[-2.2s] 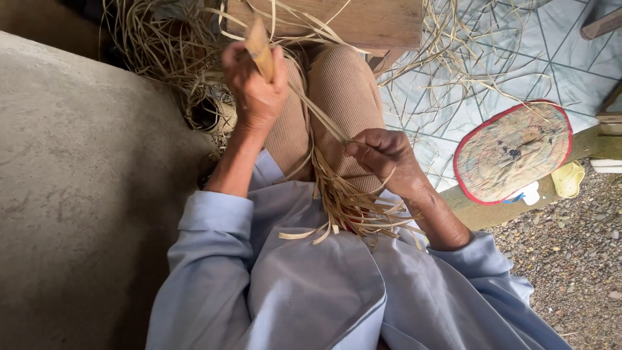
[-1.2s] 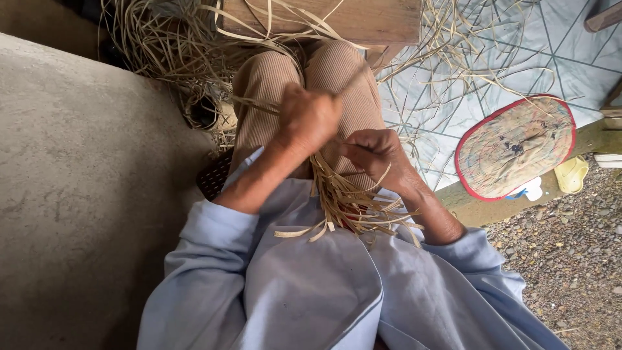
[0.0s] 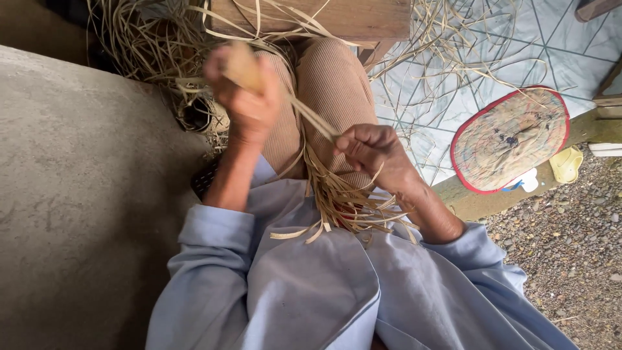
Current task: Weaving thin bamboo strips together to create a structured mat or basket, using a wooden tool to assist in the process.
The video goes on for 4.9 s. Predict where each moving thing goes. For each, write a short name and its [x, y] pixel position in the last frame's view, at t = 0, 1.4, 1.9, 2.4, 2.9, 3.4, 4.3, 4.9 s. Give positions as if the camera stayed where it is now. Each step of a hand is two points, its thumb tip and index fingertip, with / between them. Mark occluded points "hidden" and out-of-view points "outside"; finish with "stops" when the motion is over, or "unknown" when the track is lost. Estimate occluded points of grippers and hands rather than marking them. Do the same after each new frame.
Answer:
flat bamboo scraping tool: [247, 76] [254, 72] [324, 95] [304, 88] [315, 96] [212, 59] [228, 51] [217, 64]
small bunch of thin bamboo strips: [311, 115] [323, 108] [336, 125] [324, 121] [325, 131] [299, 116] [307, 122] [296, 109]
left hand: [263, 63]/[251, 56] [273, 62]/[267, 92] [335, 90]/[321, 116] [320, 84]/[302, 112] [331, 97]/[315, 113] [226, 50]/[216, 75] [242, 41]/[238, 50] [238, 70]/[247, 86]
right hand: [340, 138]/[336, 152] [417, 124]/[417, 109] [353, 131]/[352, 142] [338, 129]/[338, 136] [341, 142]/[342, 155] [365, 150]/[363, 158] [339, 148]/[334, 161] [340, 137]/[346, 149]

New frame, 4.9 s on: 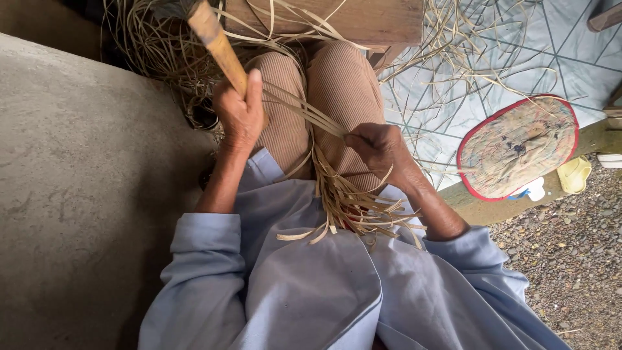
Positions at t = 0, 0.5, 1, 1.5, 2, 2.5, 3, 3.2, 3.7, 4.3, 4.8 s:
flat bamboo scraping tool: [230, 66] [356, 108] [261, 51] [357, 113] [285, 64] [292, 74] [308, 74] [288, 94] [283, 97] [211, 74] [230, 70]
small bunch of thin bamboo strips: [306, 112] [331, 134] [312, 127] [334, 136] [329, 136] [331, 125] [318, 103] [316, 96] [313, 100] [308, 117] [310, 114]
left hand: [251, 72]/[259, 88] [365, 117]/[342, 129] [271, 60]/[261, 78] [362, 121]/[335, 147] [293, 68]/[285, 92] [301, 85]/[291, 105] [306, 80]/[298, 76] [307, 111]/[301, 118] [322, 118]/[320, 112] [266, 79]/[262, 81] [254, 82]/[264, 86]
right hand: [348, 141]/[354, 152] [345, 142]/[351, 154] [354, 161]/[354, 173] [349, 144]/[354, 156] [368, 174]/[368, 180] [365, 122]/[361, 104] [333, 123]/[330, 133] [333, 118]/[328, 129] [326, 117]/[324, 135] [332, 139]/[329, 155] [338, 136]/[341, 151]

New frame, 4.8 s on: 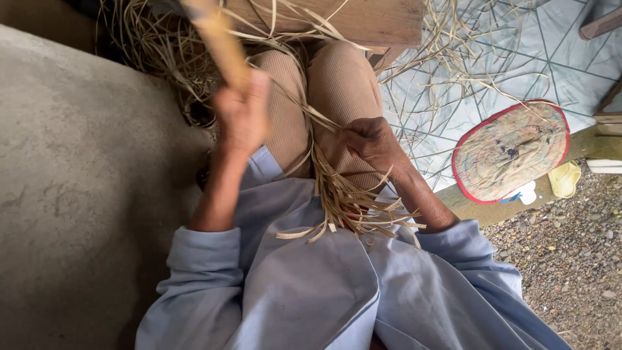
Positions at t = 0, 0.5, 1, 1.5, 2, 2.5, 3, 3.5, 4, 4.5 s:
flat bamboo scraping tool: [233, 66] [339, 104] [253, 55] [338, 154] [237, 53] [336, 109] [297, 65] [341, 91] [319, 79] [242, 50]
small bunch of thin bamboo strips: [311, 112] [323, 135] [320, 125] [330, 120] [323, 125] [314, 126] [329, 130] [322, 122] [323, 127] [316, 123]
left hand: [257, 79]/[266, 83] [347, 115]/[331, 123] [265, 59]/[250, 77] [359, 139]/[334, 143] [258, 49]/[257, 63] [345, 116]/[327, 127] [308, 75]/[295, 87] [341, 105]/[329, 118] [328, 92]/[314, 108] [254, 51]/[244, 74]
right hand: [338, 135]/[342, 149] [342, 149]/[346, 167] [374, 162]/[373, 172] [361, 136]/[371, 143] [343, 148]/[343, 161] [333, 144]/[338, 157] [356, 156]/[353, 167] [329, 138]/[333, 130] [343, 142]/[348, 161] [380, 159]/[380, 172]

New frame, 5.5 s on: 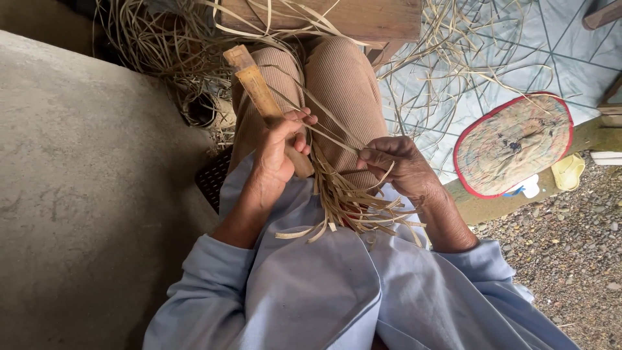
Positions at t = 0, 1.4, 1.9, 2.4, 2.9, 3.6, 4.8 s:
flat bamboo scraping tool: [269, 110] [356, 121] [246, 59] [311, 113] [244, 57] [251, 41] [197, 43]
small bunch of thin bamboo strips: [330, 128] [332, 139] [327, 130] [355, 112] [329, 128] [321, 127] [488, 64]
left hand: [303, 122]/[310, 111] [363, 132]/[337, 152] [251, 63]/[246, 45] [334, 108]/[326, 92] [270, 58]/[262, 68] [272, 63]/[265, 66] [215, 52]/[211, 63]
right hand: [360, 154]/[363, 167] [343, 146]/[347, 154] [387, 165]/[387, 174] [382, 132]/[377, 141] [363, 154]/[362, 165] [367, 157]/[378, 170] [473, 80]/[462, 96]

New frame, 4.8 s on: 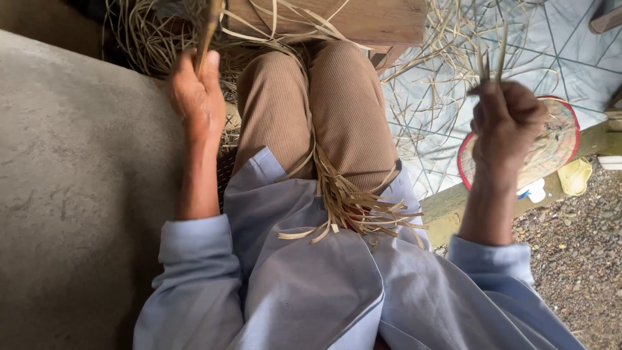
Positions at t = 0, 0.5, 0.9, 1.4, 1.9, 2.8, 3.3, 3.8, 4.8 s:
flat bamboo scraping tool: [204, 47] [198, 70] [177, 89] [93, 95] [265, 93] [301, 92] [220, 84] [256, 88] [268, 88]
small bunch of thin bamboo strips: [491, 68] [304, 106] [386, 34] [262, 82] [312, 109] [415, 89] [344, 94] [323, 136] [309, 106]
left hand: [222, 56]/[218, 66] [247, 78]/[253, 87] [216, 90]/[226, 88] [55, 67]/[79, 72] [291, 94]/[305, 94] [320, 109]/[327, 99] [267, 98]/[262, 111] [293, 115]/[287, 116] [300, 115]/[293, 113]
right hand: [477, 83]/[466, 99] [354, 126]/[354, 138] [406, 89]/[400, 91] [395, 111]/[395, 121] [326, 124]/[332, 130] [474, 12]/[475, 25] [546, 26]/[534, 29] [441, 77]/[441, 63] [319, 118]/[321, 140]

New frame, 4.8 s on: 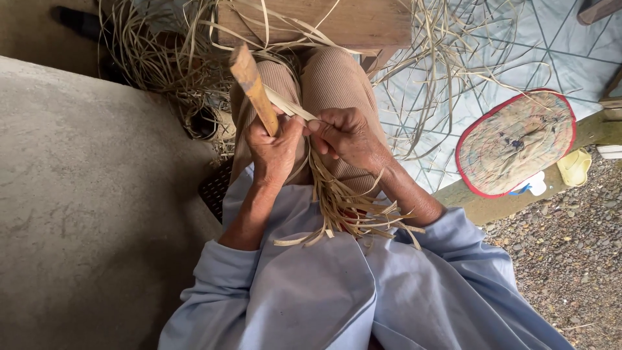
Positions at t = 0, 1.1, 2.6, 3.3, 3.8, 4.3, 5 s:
flat bamboo scraping tool: [259, 97] [251, 93] [296, 93] [336, 93] [268, 53] [324, 168] [171, 73]
small bunch of thin bamboo strips: [299, 113] [305, 121] [316, 122] [327, 110] [318, 110] [326, 110] [328, 112]
left hand: [292, 122]/[284, 120] [297, 114]/[297, 107] [313, 106]/[299, 116] [346, 101]/[325, 112] [261, 47]/[263, 67] [331, 137]/[337, 134] [204, 69]/[228, 79]
right hand: [309, 124]/[312, 145] [309, 129]/[308, 147] [321, 127]/[324, 140] [332, 124]/[337, 136] [335, 149]/[336, 168] [341, 132]/[349, 143] [343, 137]/[342, 153]

